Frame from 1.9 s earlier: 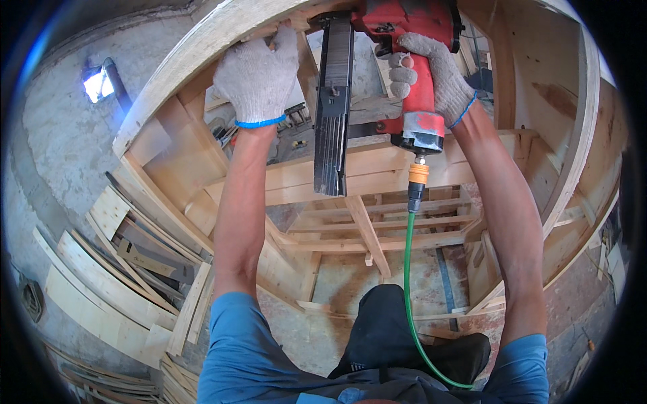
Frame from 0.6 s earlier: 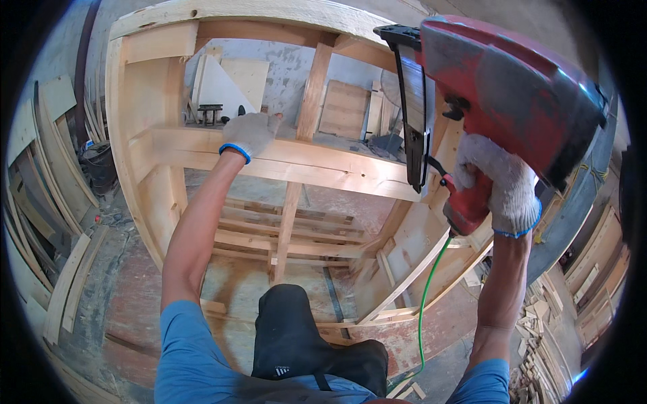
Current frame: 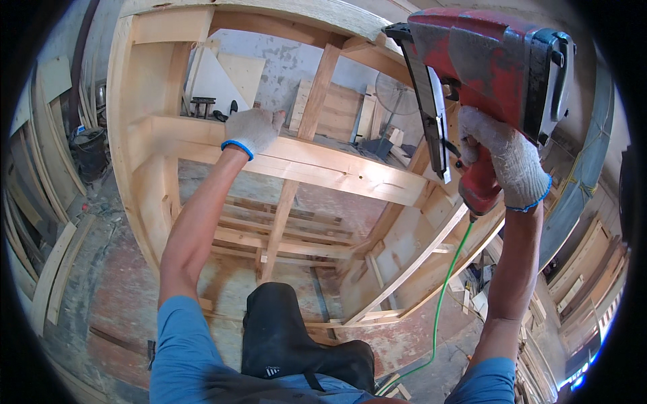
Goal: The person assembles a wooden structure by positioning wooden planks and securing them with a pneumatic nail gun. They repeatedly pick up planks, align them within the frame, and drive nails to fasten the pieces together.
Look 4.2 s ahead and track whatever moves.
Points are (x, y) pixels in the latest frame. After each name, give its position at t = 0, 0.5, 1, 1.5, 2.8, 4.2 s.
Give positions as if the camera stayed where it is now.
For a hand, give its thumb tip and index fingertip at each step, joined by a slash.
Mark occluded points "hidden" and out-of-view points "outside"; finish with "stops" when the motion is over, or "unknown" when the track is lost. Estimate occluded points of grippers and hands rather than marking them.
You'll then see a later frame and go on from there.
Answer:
red pneumatic nail gun: (480, 86) (480, 86) (484, 81) (495, 207) (380, 397) (380, 397)
large wooden furniture frame: (293, 170) (293, 170) (293, 170) (293, 170) (290, 174) (294, 295)
left hand: (281, 113)/(264, 127) (283, 112)/(267, 127) (283, 113)/(267, 118) (282, 115)/(268, 125) (269, 120)/(265, 111) (156, 265)/(137, 262)
right hand: (463, 110)/(468, 141) (461, 116)/(469, 141) (465, 115)/(474, 127) (475, 245)/(479, 236) (406, 328)/(402, 334) (425, 246)/(427, 242)

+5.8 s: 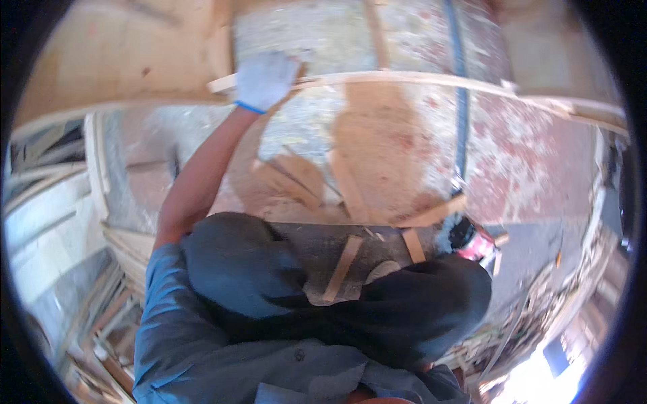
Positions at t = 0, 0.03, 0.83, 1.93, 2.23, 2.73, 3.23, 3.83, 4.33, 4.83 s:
red pneumatic nail gun: (475, 242) (473, 244) (457, 196) (423, 143) stops
large wooden furniture frame: (369, 50) (377, 49) (386, 54) (388, 61) stops
left hand: (293, 65)/(284, 65) (298, 63)/(287, 64) (306, 48)/(291, 56) (302, 48)/(289, 53) (300, 46)/(286, 52) (304, 49)/(292, 51) (388, 112)/(380, 119) (399, 92)/(399, 101) stops
right hand: (459, 255)/(469, 249) (459, 257)/(469, 251) (461, 222)/(472, 200) (443, 148)/(429, 119) (443, 144)/(430, 121) (438, 148)/(428, 118) (442, 142)/(431, 120) (437, 138)/(428, 121) (439, 139)/(432, 123) (439, 139)/(437, 129)

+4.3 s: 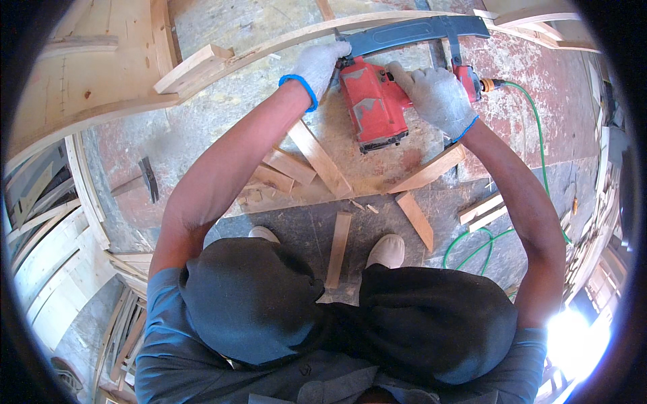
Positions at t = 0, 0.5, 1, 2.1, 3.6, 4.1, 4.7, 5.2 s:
red pneumatic nail gun: (389, 89) (393, 89) (415, 88) (295, 134) (439, 128) (444, 132) (448, 131) (439, 124)
claw hammer with wooden handle: (134, 183) (134, 183) (134, 183) (134, 183) (134, 183) (134, 183) (134, 183) (150, 194)
large wooden furniture frame: (326, 14) (326, 14) (326, 14) outside (300, 21) stops
left hand: (349, 45)/(353, 54) (352, 47)/(353, 57) (326, 106)/(324, 93) (240, 40)/(230, 44) (272, 103)/(260, 73) (276, 93)/(266, 71) (224, 169)/(221, 147) (167, 193)/(166, 198)
right hand: (410, 83)/(397, 68) (411, 84)/(405, 73) (438, 111)/(426, 71) (325, 148)/(296, 111) (450, 154)/(456, 112) (455, 158)/(457, 119) (463, 154)/(463, 116) (452, 155)/(455, 110)

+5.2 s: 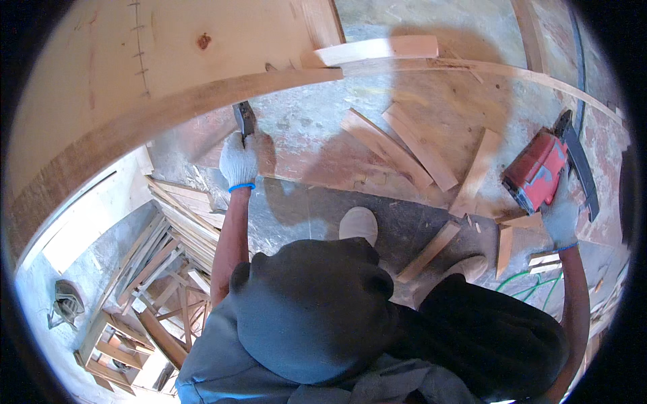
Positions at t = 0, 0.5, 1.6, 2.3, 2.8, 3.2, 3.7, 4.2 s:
claw hammer with wooden handle: (227, 131) (350, 205) (515, 94) (494, 84) (503, 8) (490, 9) outside (446, 217)
left hand: (251, 135)/(246, 140) (334, 189)/(336, 196) (120, 108)/(101, 104) (91, 92)/(73, 102) (121, 75)/(88, 96) (111, 80)/(78, 108) (104, 80)/(70, 117) (137, 52)/(77, 95)
right hand: (545, 202)/(564, 166) (457, 224)/(456, 178) (486, 63)/(503, 63) (458, 63)/(473, 55) outside outside (406, 10)/(415, 3) (468, 236)/(474, 227)

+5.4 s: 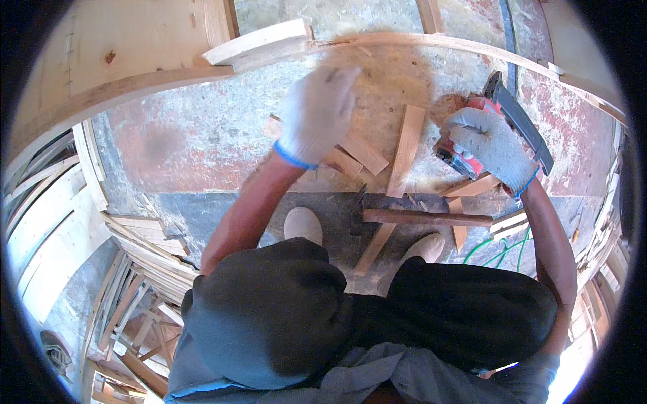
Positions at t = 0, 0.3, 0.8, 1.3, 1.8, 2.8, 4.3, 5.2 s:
small wood sliver: (364, 50) (364, 50) (364, 50) (364, 50) (364, 50) (350, 62) hidden (311, 51)
left hand: (336, 92)/(345, 65) (349, 68)/(357, 55) (327, 72)/(335, 53) (77, 151)/(46, 155) (73, 70)/(47, 110) (336, 53)/(344, 48) (333, 41)/(344, 28) (301, 59)/(309, 55)
right hand: (454, 137)/(452, 135) (460, 126)/(455, 128) (456, 117)/(456, 116) (383, 79)/(373, 60) (380, 80)/(369, 59) (366, 66)/(368, 56) (363, 58)/(365, 56) (332, 61)/(345, 58)

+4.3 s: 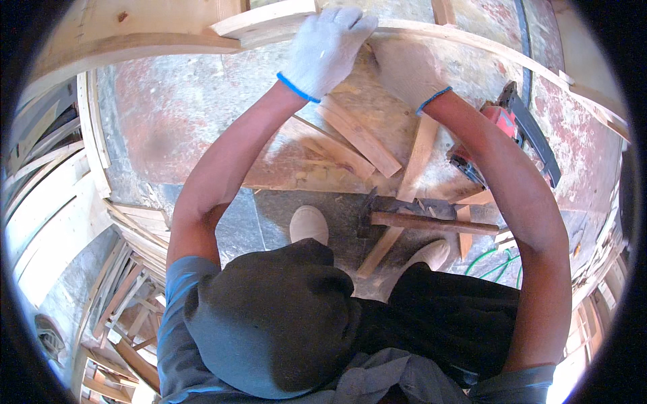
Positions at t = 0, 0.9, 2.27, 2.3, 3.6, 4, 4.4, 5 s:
small wood sliver: hidden (342, 46) (277, 34) (278, 34) hidden (266, 41) (258, 42) (260, 42)
left hand: (357, 39)/(369, 27) (324, 54)/(333, 51) (263, 38)/(260, 35) (263, 38)/(260, 35) (257, 41)/(266, 38) (254, 47)/(259, 39) (253, 54)/(245, 40) (261, 54)/(244, 39)
right hand: (385, 60)/(387, 58) (355, 60)/(368, 58) (283, 40)/(287, 28) (282, 40)/(287, 28) (248, 52)/(244, 39) (279, 51)/(274, 37) (266, 50)/(256, 34) (278, 50)/(270, 37)

